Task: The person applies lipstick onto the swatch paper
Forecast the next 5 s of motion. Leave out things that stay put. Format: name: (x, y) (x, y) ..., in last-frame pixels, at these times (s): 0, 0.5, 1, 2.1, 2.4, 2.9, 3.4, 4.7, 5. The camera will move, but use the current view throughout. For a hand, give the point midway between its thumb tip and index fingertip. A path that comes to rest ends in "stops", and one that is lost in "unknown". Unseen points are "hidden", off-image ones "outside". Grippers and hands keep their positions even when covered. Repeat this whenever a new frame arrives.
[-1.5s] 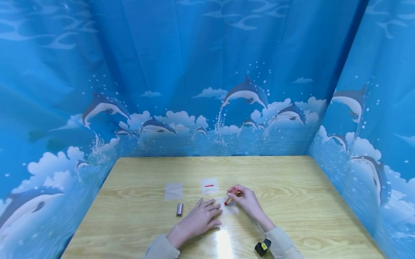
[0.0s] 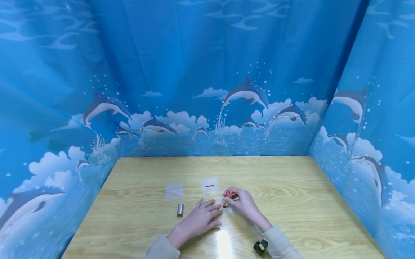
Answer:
red lipstick tube: (228, 199) (231, 198) (234, 198) (242, 191) (243, 191) stops
translucent square swatch paper: (226, 206) (226, 206) (226, 206) (226, 206) (228, 205) (230, 203) (234, 193) (235, 187) (235, 187)
right hand: (223, 198) (226, 198) (229, 198) (241, 187) (243, 187) (245, 187) stops

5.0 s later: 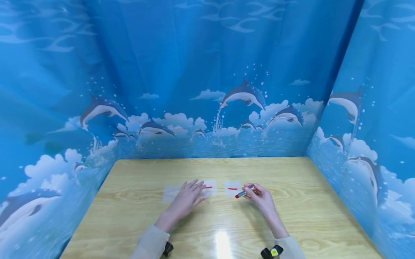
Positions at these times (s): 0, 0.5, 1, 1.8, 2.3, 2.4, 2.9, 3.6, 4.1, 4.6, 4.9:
translucent square swatch paper: (171, 194) (171, 194) (171, 194) (175, 192) (184, 191) (185, 191) (188, 193) (192, 201) (199, 206) (207, 208) (213, 207)
left hand: (206, 191) (185, 193) (170, 199) (171, 202) (181, 200) (182, 201) (186, 205) (191, 214) (197, 220) (206, 221) (210, 220)

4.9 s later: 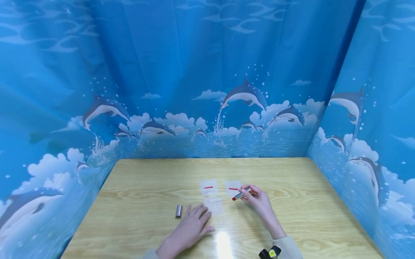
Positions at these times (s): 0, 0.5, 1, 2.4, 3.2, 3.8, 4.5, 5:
red lipstick tube: (241, 194) (239, 194) (233, 195) (220, 198) (220, 198) (223, 198) (228, 197) (233, 192)
right hand: (241, 190) (239, 190) (232, 191) (214, 196) (214, 198) (218, 197) (222, 196) (229, 190)

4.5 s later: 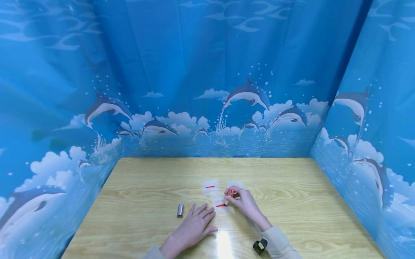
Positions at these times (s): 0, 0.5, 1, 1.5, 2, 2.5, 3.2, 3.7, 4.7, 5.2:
red lipstick tube: (230, 197) (235, 192) (246, 185) (249, 185) (248, 184) (241, 183) (232, 187) (226, 190) (221, 199) (221, 199)
right hand: (224, 196) (231, 189) (248, 181) (251, 181) (251, 180) (245, 182) (237, 184) (228, 189) (218, 205) (218, 206)

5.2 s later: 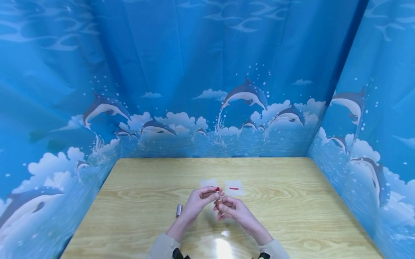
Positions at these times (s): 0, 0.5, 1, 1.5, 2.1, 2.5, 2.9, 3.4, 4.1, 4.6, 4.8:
left hand: (219, 192) (219, 190) (219, 191) (220, 193) (220, 191) (220, 192) (218, 189) (202, 183) (183, 191) (179, 202) (180, 205)

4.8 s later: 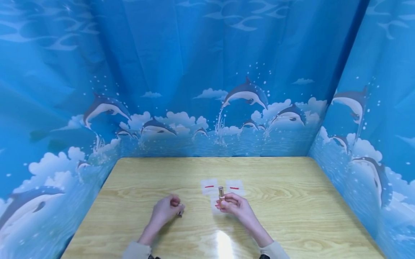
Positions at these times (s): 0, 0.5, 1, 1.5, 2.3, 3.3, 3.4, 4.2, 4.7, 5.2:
red lipstick tube: (222, 196) (222, 195) (221, 196) (220, 197) (217, 199) (218, 200) (218, 200) (219, 201) (214, 202) (203, 202)
metallic lipstick cap: (180, 211) (180, 208) (188, 202) (196, 195) (208, 186) (216, 187) (216, 188) (218, 191) (212, 191) (201, 192)
left hand: (180, 205) (182, 208) (189, 199) (196, 191) (207, 181) (215, 182) (216, 183) (217, 185) (212, 185) (200, 185)
right hand: (220, 201) (220, 201) (220, 201) (218, 202) (216, 203) (216, 202) (216, 202) (217, 200) (214, 198) (203, 200)

